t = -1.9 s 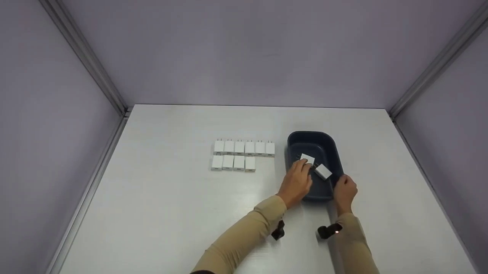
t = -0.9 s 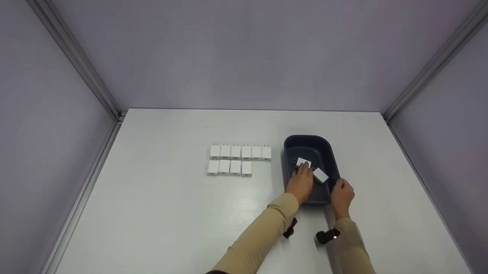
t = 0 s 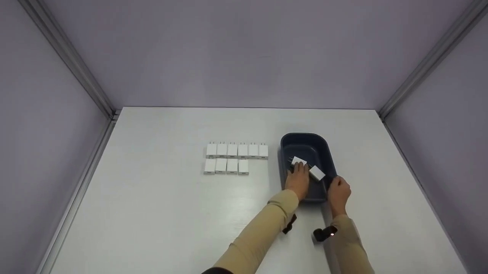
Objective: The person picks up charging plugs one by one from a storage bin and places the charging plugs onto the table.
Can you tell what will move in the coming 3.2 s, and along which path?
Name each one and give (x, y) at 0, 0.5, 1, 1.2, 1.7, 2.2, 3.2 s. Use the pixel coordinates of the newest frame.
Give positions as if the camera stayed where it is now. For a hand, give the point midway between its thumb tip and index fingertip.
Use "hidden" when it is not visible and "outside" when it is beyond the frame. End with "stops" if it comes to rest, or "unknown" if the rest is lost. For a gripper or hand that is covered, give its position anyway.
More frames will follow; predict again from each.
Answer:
white charging plug: (299, 162) hidden hidden hidden (308, 177) (308, 173) hidden

